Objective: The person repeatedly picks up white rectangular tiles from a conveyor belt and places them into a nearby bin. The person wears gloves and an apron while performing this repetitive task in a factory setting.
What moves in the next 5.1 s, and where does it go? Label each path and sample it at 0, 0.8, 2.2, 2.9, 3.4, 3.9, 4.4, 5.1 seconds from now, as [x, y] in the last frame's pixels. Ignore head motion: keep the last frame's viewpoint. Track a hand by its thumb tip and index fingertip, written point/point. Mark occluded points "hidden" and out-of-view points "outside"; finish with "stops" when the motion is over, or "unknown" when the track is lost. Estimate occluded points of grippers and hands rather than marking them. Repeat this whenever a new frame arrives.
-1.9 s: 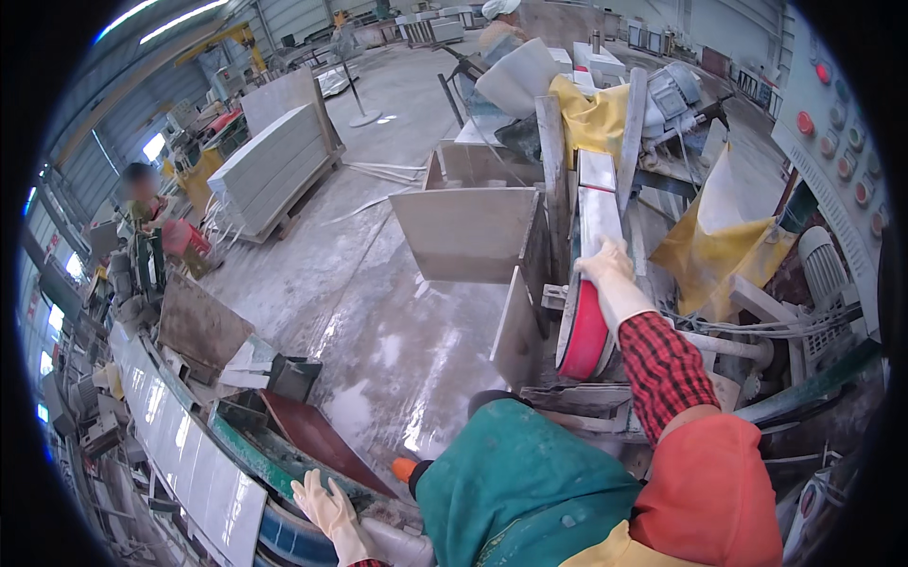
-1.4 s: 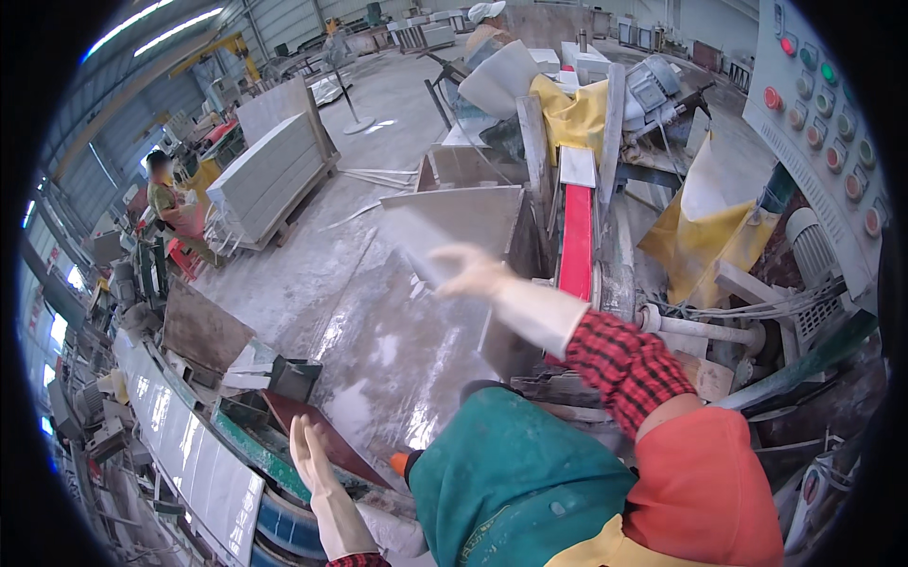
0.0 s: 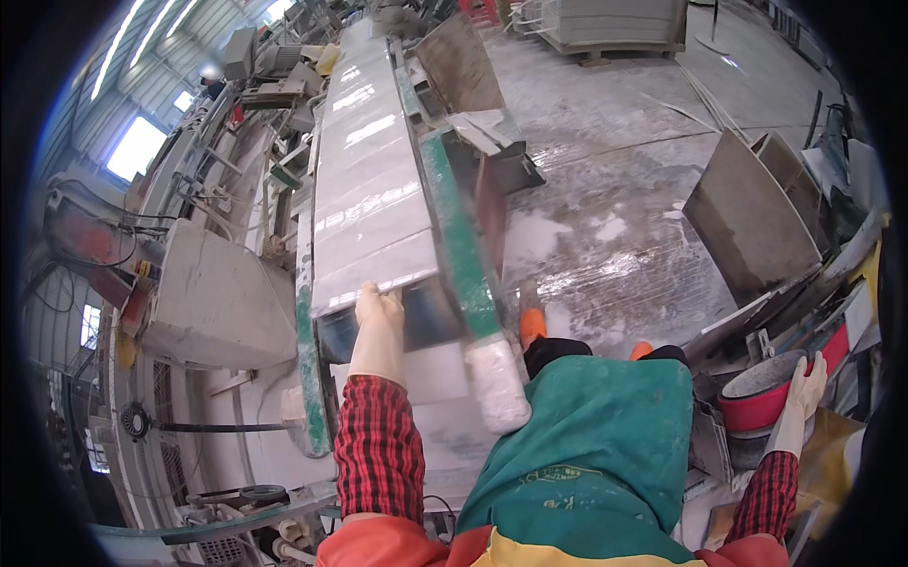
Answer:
white rectangular tile: [375, 276] [380, 277] [374, 266] [369, 248] stops
left hand: [371, 282]/[374, 280] [376, 276]/[387, 283] [375, 284]/[383, 292] [505, 248]/[492, 216] [507, 274]/[498, 248] [505, 278]/[495, 251] stops
right hand: [808, 361]/[821, 352] [802, 366]/[817, 357] [801, 360]/[819, 355] [810, 446]/[819, 441] [836, 344]/[850, 345] unknown

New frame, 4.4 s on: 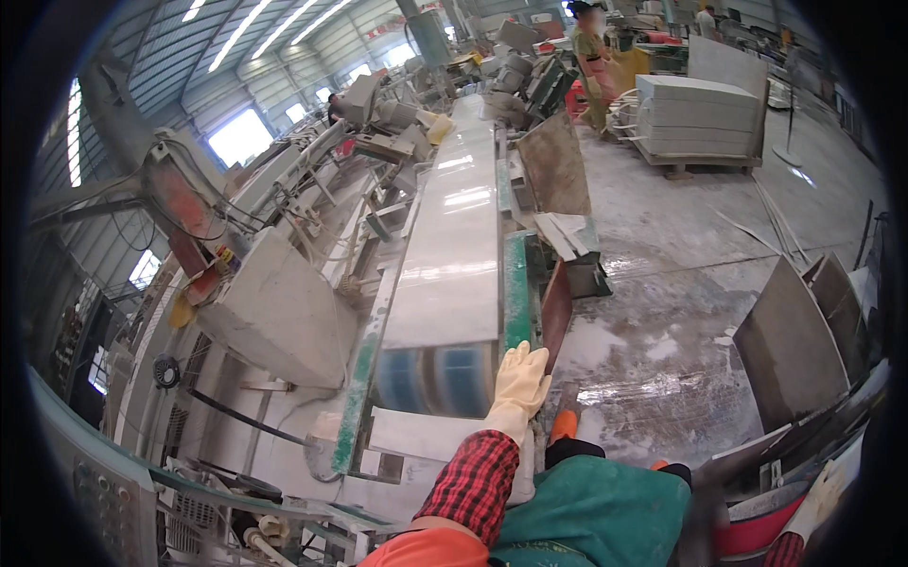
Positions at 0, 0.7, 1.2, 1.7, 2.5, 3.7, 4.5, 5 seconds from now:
white rectangular tile: hidden hidden hidden hidden hidden hidden [479, 344] [441, 345]
left hand: [551, 374]/[549, 350] [545, 373]/[545, 350] [546, 374]/[545, 350] [548, 374]/[547, 352] [550, 373]/[549, 359] [555, 372]/[550, 361] [500, 349]/[505, 335] [436, 354]/[431, 346]

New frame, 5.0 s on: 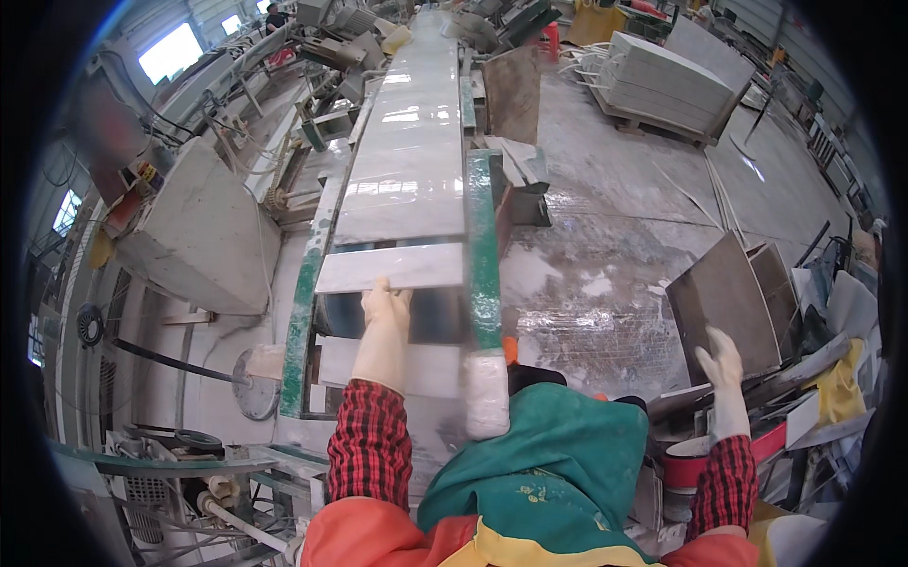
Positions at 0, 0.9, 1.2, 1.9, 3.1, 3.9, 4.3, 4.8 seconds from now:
white rectangular tile: [390, 268] [388, 259] [399, 250] hidden hidden hidden hidden hidden
left hand: [382, 278]/[374, 269] [374, 263]/[379, 261] [378, 259]/[385, 263] [393, 245]/[381, 241] [505, 304]/[500, 273] stops
right hand: [702, 354]/[713, 331] [733, 432]/[749, 428] [730, 437]/[745, 434] [755, 431]/[774, 433] [759, 428]/[755, 435] [754, 434]/[747, 442] [758, 424]/[768, 433] [755, 422]/[765, 433]

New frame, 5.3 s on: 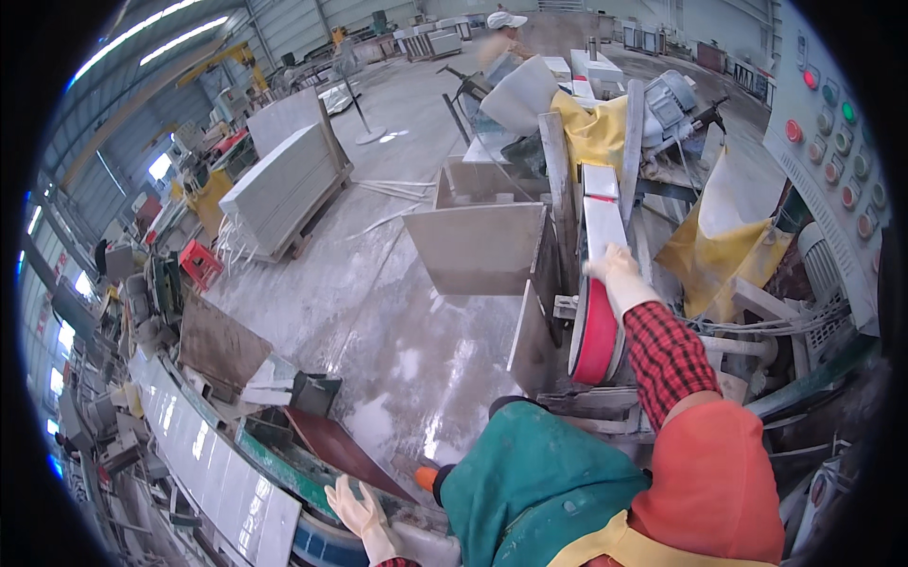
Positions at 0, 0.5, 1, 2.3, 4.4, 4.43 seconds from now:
white rectangular tile: [604, 231] [405, 316] outside [300, 557] hidden hidden
left hand: [361, 487]/[344, 479] [356, 434]/[359, 424] [315, 566]/[306, 560] [314, 559]/[309, 564] [366, 493]/[336, 484] [366, 494]/[337, 485]
right hand: [590, 270]/[609, 245] [500, 298]/[484, 268] [344, 531]/[310, 533] [577, 290]/[578, 268] [573, 270]/[587, 252] [573, 271]/[587, 252]

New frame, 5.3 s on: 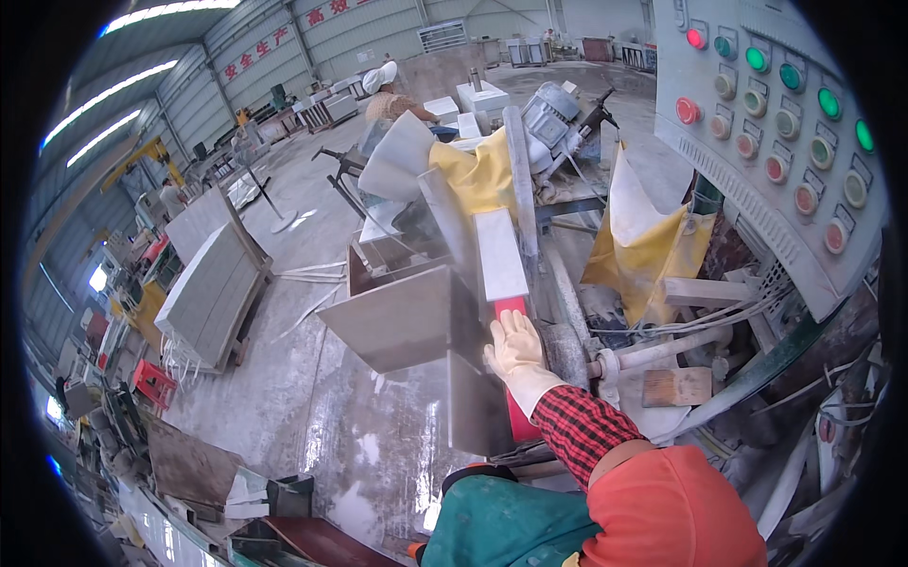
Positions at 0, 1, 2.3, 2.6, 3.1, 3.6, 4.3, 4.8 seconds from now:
white rectangular tile: [499, 254] [499, 254] [499, 254] [499, 254] [499, 254] [499, 254] [520, 294] [386, 357]
right hand: [489, 346]/[498, 324] [492, 363]/[499, 340] [496, 392]/[496, 364] [498, 398]/[496, 371] [497, 403]/[497, 375] [496, 343]/[514, 302] [514, 332]/[520, 294] [434, 386]/[415, 351]

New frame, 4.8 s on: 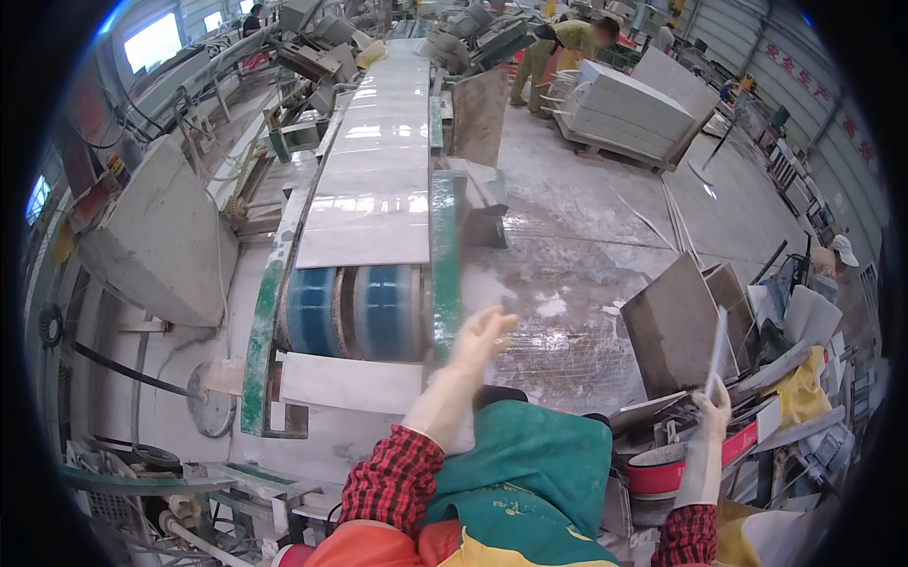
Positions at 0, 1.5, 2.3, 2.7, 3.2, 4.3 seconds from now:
white rectangular tile: [717, 354] [357, 282] [362, 277] [362, 277] [367, 268] hidden
left hand: [501, 315]/[500, 307] [353, 281]/[349, 281] [357, 279]/[364, 291] [357, 281]/[358, 297] [422, 314]/[413, 292] [461, 316]/[456, 288]
right hand: [696, 400]/[717, 377] [690, 442]/[703, 429] [681, 445]/[691, 434] [686, 442]/[697, 430] [717, 441]/[735, 436] [730, 431]/[728, 436]

